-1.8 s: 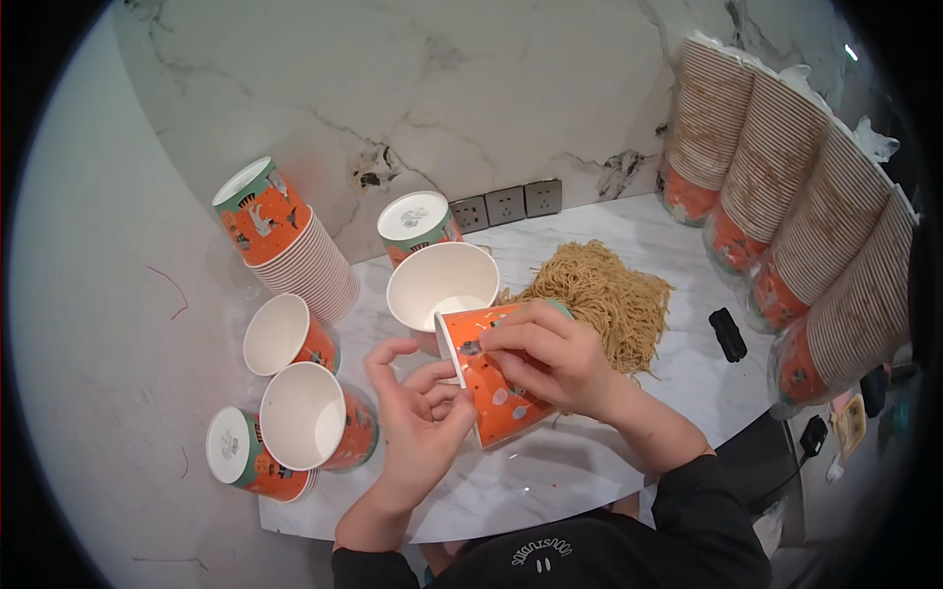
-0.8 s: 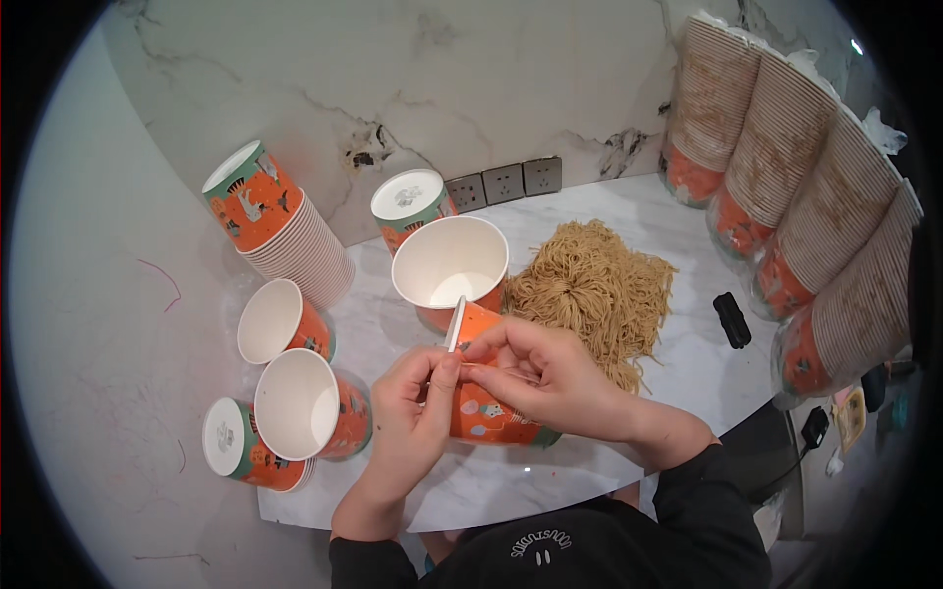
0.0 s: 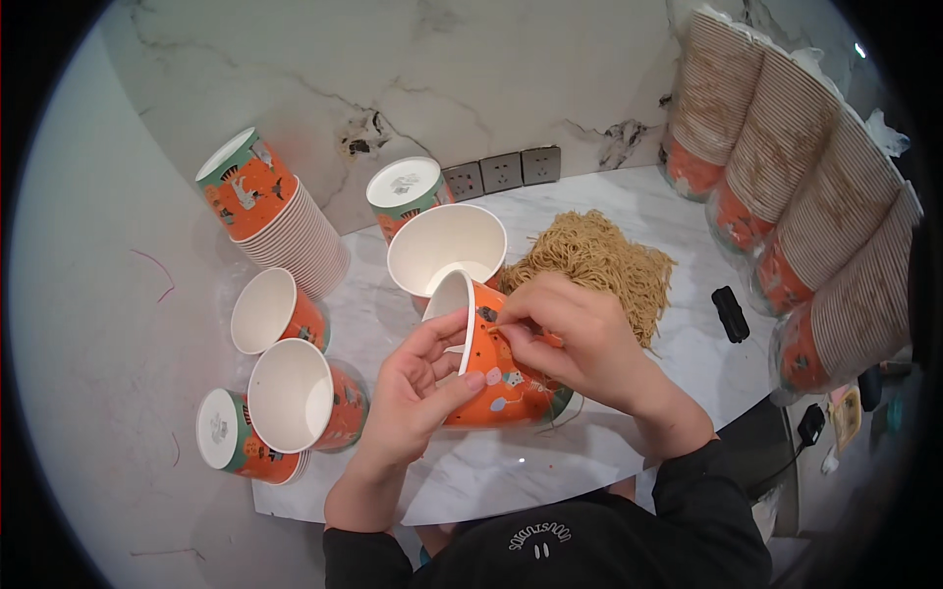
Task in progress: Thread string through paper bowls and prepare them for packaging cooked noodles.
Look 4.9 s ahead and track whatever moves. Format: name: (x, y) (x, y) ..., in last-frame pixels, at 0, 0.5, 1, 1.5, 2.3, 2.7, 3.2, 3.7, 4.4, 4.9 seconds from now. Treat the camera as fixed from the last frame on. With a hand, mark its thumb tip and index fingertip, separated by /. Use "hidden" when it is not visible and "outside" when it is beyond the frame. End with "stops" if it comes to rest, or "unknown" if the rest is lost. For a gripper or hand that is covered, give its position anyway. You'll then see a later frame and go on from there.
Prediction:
orange patterned paper bowl: (494, 361) (486, 356) (444, 379) (461, 379) (502, 452) (505, 456) (516, 458) (526, 459) (516, 438) (519, 442)
piece of tan string: (498, 328) (499, 329) (498, 338) (467, 353) (467, 373) (466, 380) (478, 380) (480, 377) (480, 361) (482, 369)
left hand: (481, 376)/(474, 311) (476, 372)/(481, 323) (473, 339)/(476, 335) (447, 348)/(448, 352) (473, 388)/(466, 369) (468, 388)/(481, 371) (466, 378)/(478, 386) (467, 380)/(484, 386) (482, 374)/(477, 348) (470, 367)/(478, 336)
right hand: (518, 331)/(513, 320) (515, 335)/(512, 325) (492, 330)/(486, 320) (481, 354)/(476, 343) (482, 372)/(478, 367) (478, 383)/(477, 374) (510, 364)/(484, 359) (500, 371)/(487, 363) (496, 361)/(492, 353) (502, 364)/(502, 352)

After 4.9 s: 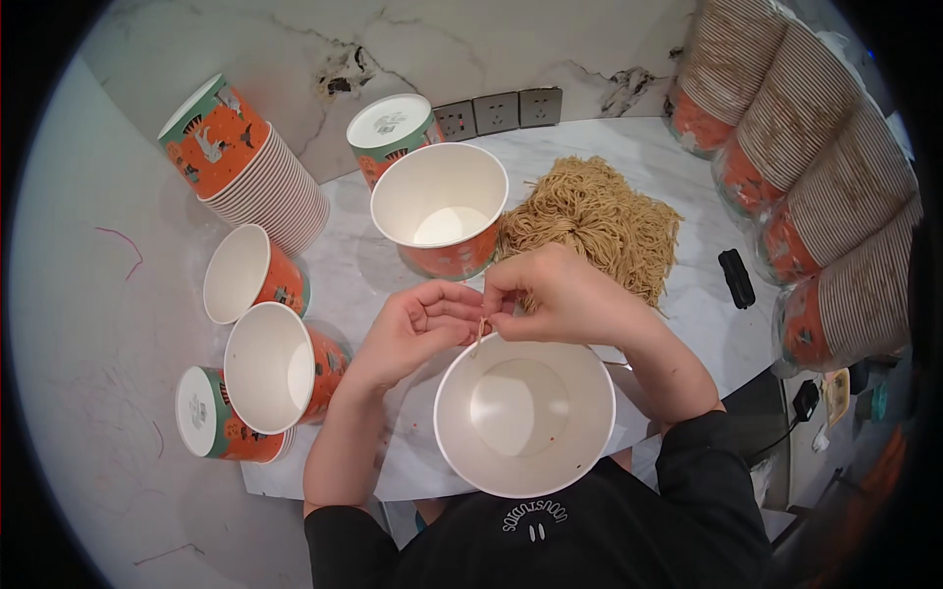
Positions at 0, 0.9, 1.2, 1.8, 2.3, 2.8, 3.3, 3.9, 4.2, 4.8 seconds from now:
orange patterned paper bowl: (525, 412) (525, 412) (523, 411) (514, 416) (501, 418) (500, 408) (502, 409) (503, 411) (505, 419) (509, 425)
left hand: (468, 328)/(475, 292) (464, 335)/(463, 320) (464, 333)/(464, 326) (466, 315)/(470, 327) (465, 319)/(475, 327) (468, 316)/(474, 318) (463, 306)/(475, 318) (461, 301)/(476, 313) (466, 314)/(478, 320) (466, 319)/(474, 325)
right hand: (505, 324)/(504, 311) (475, 326)/(467, 319) (477, 324)/(469, 310) (485, 333)/(482, 297) (495, 338)/(492, 332) (488, 319)/(492, 289) (485, 313)/(485, 279) (492, 324)/(468, 304) (486, 326)/(462, 307) (476, 326)/(471, 308)

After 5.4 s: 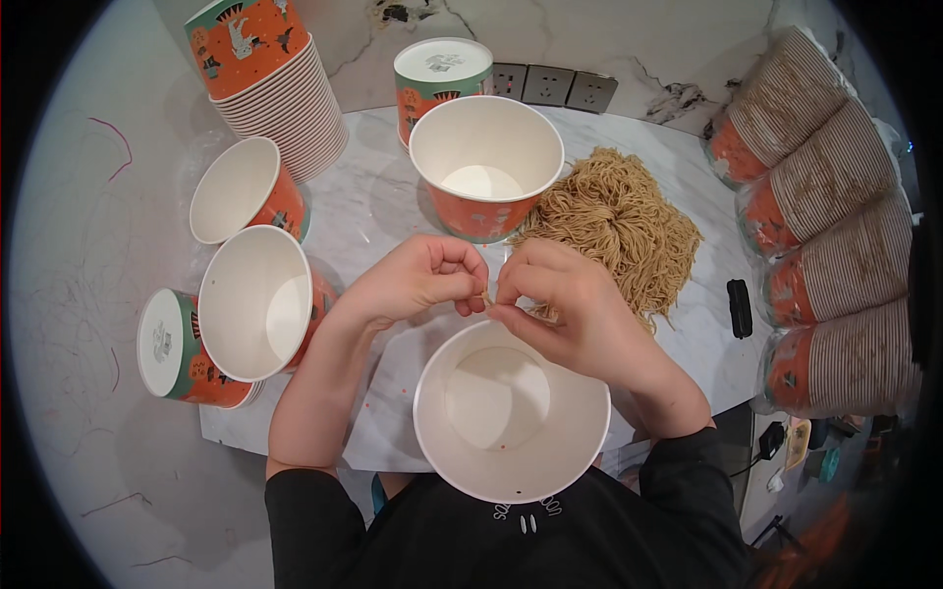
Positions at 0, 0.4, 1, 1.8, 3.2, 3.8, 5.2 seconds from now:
orange patterned paper bowl: (511, 408) (515, 409) (516, 407) (512, 387) (510, 400) (513, 400) (504, 370)
piece of tan string: (488, 300) (489, 299) (500, 279) (499, 271) (513, 290) (516, 298) (675, 290)
left hand: (479, 285)/(483, 289) (476, 281)/(476, 289) (489, 275)/(495, 265) (476, 252)/(453, 213) (484, 280)/(496, 233) (464, 312)/(471, 299) (477, 479)/(529, 456)
right hand: (505, 314)/(515, 305) (514, 322)/(526, 312) (518, 299)/(520, 294) (493, 271)/(495, 276) (573, 264)/(565, 293) (565, 307)/(557, 296) (687, 291)/(711, 273)

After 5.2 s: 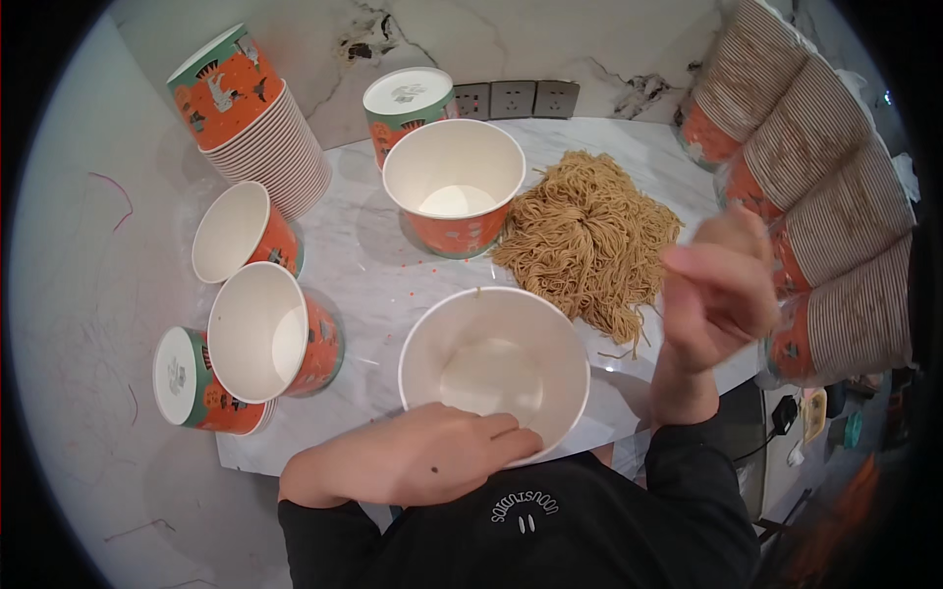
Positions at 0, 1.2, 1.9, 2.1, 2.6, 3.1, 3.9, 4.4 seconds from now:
orange patterned paper bowl: (494, 374) (466, 329) (455, 341) (457, 342) (455, 354) (509, 380) (511, 389) (511, 392)
piece of tan string: (626, 275) (487, 301) (475, 305) (474, 309) (486, 320) (481, 352) (469, 281) (475, 301)
left hand: (475, 478)/(524, 453) (469, 341)/(481, 297) (460, 314)/(469, 308) (461, 323)/(468, 321) (467, 328)/(462, 327) (453, 365)/(455, 347) (434, 286)/(435, 302) (465, 304)/(454, 300)
right hand: (644, 275)/(654, 253) (506, 324)/(504, 308) (507, 327)/(490, 308) (508, 331)/(488, 311) (531, 325)/(509, 305) (505, 359)/(495, 343) (497, 317)/(484, 301) (491, 297)/(490, 285)

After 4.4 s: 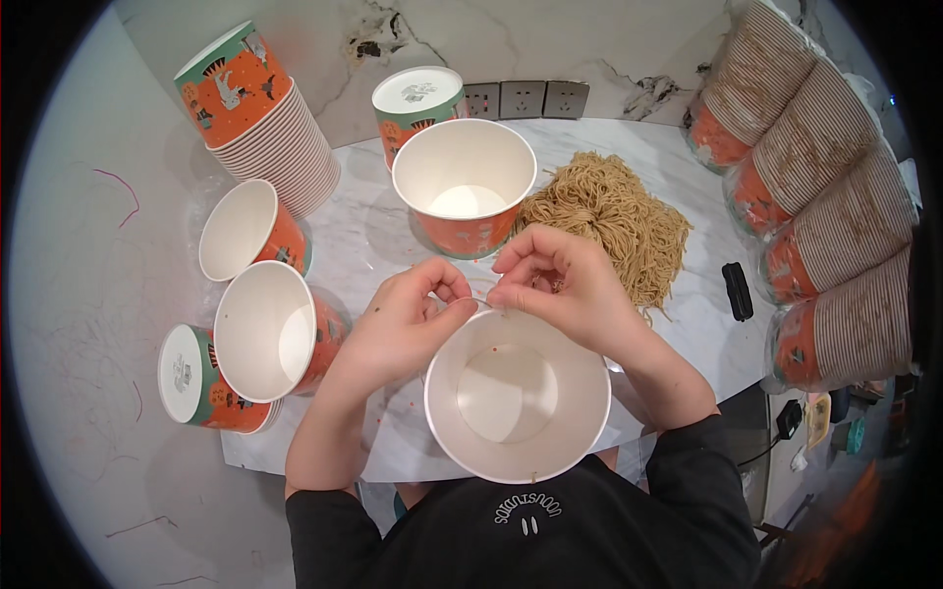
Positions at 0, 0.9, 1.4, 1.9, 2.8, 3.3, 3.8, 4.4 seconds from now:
piece of tan string: (482, 302) (492, 307) (493, 304) (488, 299) (494, 299) (494, 298) (498, 284) (497, 288)
left hand: (472, 305)/(461, 301) (488, 308)/(486, 287) (475, 302)/(479, 298) (486, 291)/(480, 292) (487, 298)/(491, 294) (492, 299)/(500, 287) (484, 282)/(485, 273) (482, 288)/(482, 276)
right hand: (499, 298)/(497, 286) (503, 302)/(504, 290) (503, 327)/(511, 307) (503, 314)/(504, 305) (506, 321)/(514, 309) (513, 317)/(512, 304) (503, 277)/(505, 270) (503, 282)/(507, 271)

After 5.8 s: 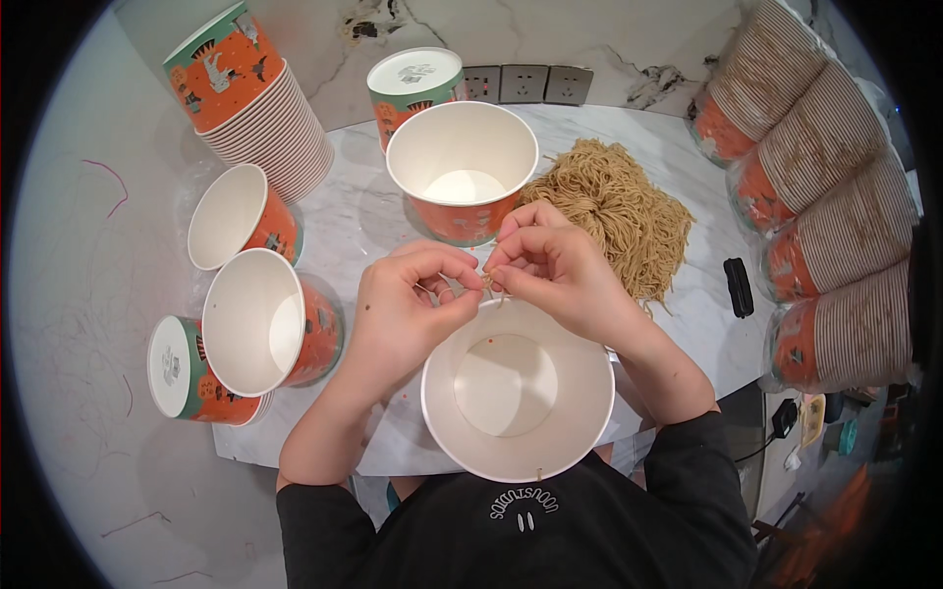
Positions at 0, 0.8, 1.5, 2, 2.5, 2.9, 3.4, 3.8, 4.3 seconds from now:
orange patterned paper bowl: (517, 389) (516, 390) (516, 392) (514, 395) (518, 398) (517, 407) (517, 405) (516, 394) (487, 418)
piece of tan string: (491, 284) (490, 283) (499, 299) (485, 287) (484, 294) (487, 293) (469, 304) (463, 289) (470, 306)
left hand: (470, 295)/(471, 287) (486, 290)/(483, 281) (482, 295)/(479, 289) (467, 287)/(467, 279) (466, 282)/(467, 280) (477, 287)/(473, 276) (469, 288)/(454, 258) (460, 277)/(434, 254) (448, 281)/(425, 262)
right hand: (498, 277)/(494, 274) (498, 278)/(491, 276) (498, 285)/(502, 284) (500, 304)/(506, 298) (515, 309)/(518, 308) (503, 287)/(510, 294) (480, 298)/(478, 308) (474, 287)/(477, 298) (498, 317)/(495, 326)

